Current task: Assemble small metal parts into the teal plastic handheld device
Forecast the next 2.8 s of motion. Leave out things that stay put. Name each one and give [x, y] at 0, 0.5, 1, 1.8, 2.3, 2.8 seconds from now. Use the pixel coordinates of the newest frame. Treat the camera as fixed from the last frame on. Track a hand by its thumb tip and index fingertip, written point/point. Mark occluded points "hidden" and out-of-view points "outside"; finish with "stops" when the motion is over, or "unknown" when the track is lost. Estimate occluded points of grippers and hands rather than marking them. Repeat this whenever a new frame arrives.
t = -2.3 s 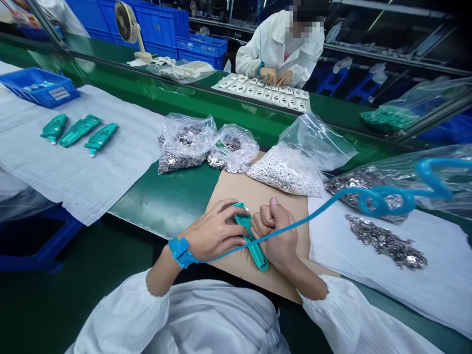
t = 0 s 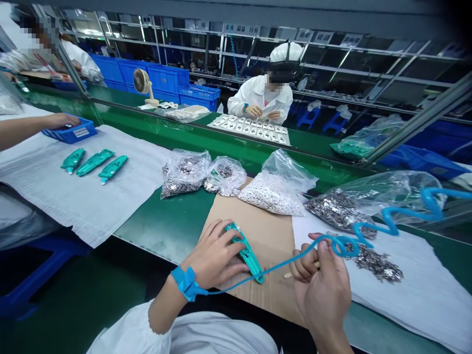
small wooden stick tool: [295, 273] [284, 267] [281, 267] [280, 269] [279, 271] hidden
right hand: [322, 239]/[312, 240] [301, 242]/[285, 249] [296, 242]/[284, 250] [283, 240]/[275, 258] [296, 247]/[284, 261] [275, 255]/[270, 274]

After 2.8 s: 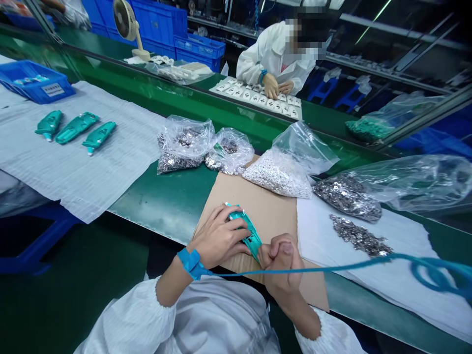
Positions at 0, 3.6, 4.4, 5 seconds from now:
teal plastic handheld device: [248, 233] [238, 230] [247, 239] [245, 238]
left hand: [254, 254]/[250, 238] [236, 218]/[226, 203] [247, 220]/[249, 221] [249, 227]/[249, 217]
right hand: [282, 241]/[273, 257] [339, 158]/[328, 155] [254, 212]/[254, 214] [254, 214]/[254, 219]

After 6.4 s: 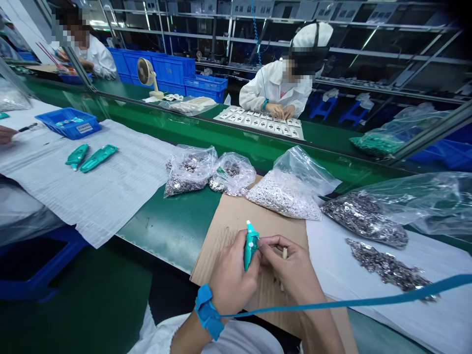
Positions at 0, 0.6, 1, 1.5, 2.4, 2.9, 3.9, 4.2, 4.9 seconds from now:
teal plastic handheld device: [251, 248] [252, 250] [249, 247] [252, 279] [258, 277] [263, 275] [253, 268] [256, 261] [254, 256]
small wooden stick tool: [283, 267] [287, 273] [284, 272] [287, 281] [280, 306] [282, 310] hidden hidden [377, 275]
small white plastic part: [259, 243] [262, 248] [259, 244] [264, 249] [268, 248] [271, 249] hidden hidden hidden
left hand: [259, 250]/[260, 246] [261, 253]/[263, 252] [262, 251]/[263, 251] [260, 238]/[272, 255] [261, 239]/[270, 239] [266, 242]/[273, 241] [256, 226]/[266, 242] [259, 225]/[263, 229] [257, 221]/[254, 215]
right hand: [257, 239]/[256, 245] [259, 244]/[257, 248] [257, 243]/[257, 248] [263, 248]/[261, 270] [266, 251]/[264, 257] [269, 250]/[269, 263] [373, 267]/[366, 259] [366, 260]/[358, 256] [363, 263]/[361, 260]

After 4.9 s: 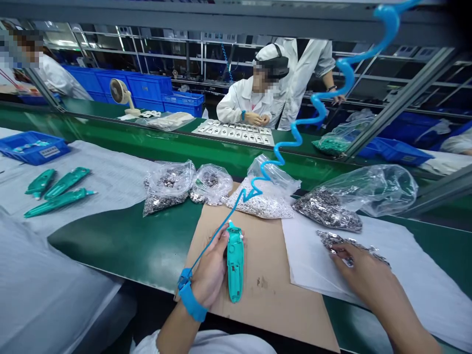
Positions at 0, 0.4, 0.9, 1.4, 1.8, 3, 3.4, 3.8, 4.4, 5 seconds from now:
teal plastic handheld device: [235, 263] [234, 260] [234, 258] [227, 255] [227, 253] [219, 260] [205, 265] [213, 261] [216, 262] [216, 260]
small wooden stick tool: [347, 262] [353, 260] hidden hidden hidden [273, 256] hidden hidden hidden hidden
left hand: [233, 228]/[234, 223] [231, 228]/[229, 222] [230, 227]/[227, 219] [225, 223]/[233, 227] [225, 222]/[234, 227] [210, 226]/[219, 228] [197, 232]/[203, 226] [209, 226]/[206, 210] [214, 247]/[218, 235] [213, 256]/[215, 245]
right hand: [334, 252]/[333, 250] [341, 250]/[333, 246] [328, 261]/[328, 259] [246, 288]/[236, 289] [239, 291]/[226, 290] [237, 244]/[236, 248] [159, 189]/[164, 183] [168, 191]/[170, 184] [180, 174]/[176, 175] [254, 236]/[247, 234]

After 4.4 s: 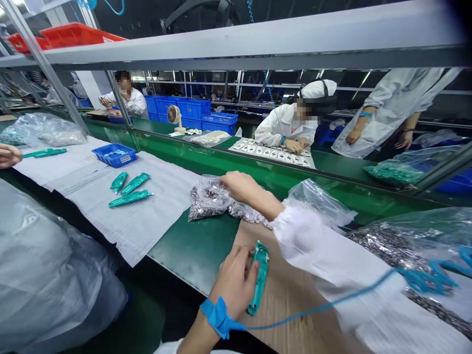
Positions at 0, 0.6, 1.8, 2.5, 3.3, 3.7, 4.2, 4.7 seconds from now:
teal plastic handheld device: [259, 277] [258, 275] [259, 275] [264, 281] [273, 292] stops
left hand: [257, 262]/[260, 251] [255, 270]/[257, 260] [256, 277]/[262, 267] [253, 284]/[272, 278] [264, 289]/[269, 286] stops
right hand: [227, 186]/[222, 187] [297, 261]/[288, 257] [281, 275]/[277, 281] [270, 279]/[267, 285] [275, 291]/[271, 298] [276, 291]/[272, 300] [277, 295]/[270, 303] [250, 199]/[250, 199]

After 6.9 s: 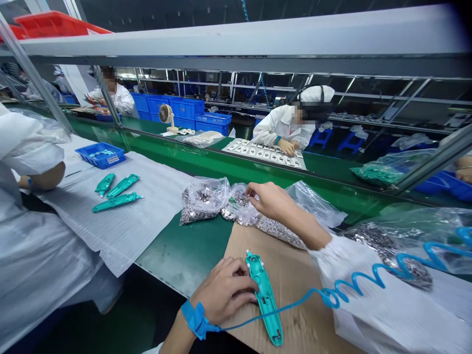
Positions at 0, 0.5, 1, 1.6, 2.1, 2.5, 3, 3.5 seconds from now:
right hand: [253, 198]/[247, 197] [277, 294]/[273, 304] [275, 299]/[269, 310] [280, 289]/[268, 279] [291, 242]/[281, 247] [281, 247]/[276, 247] [274, 258]/[272, 260] [284, 254]/[279, 259]

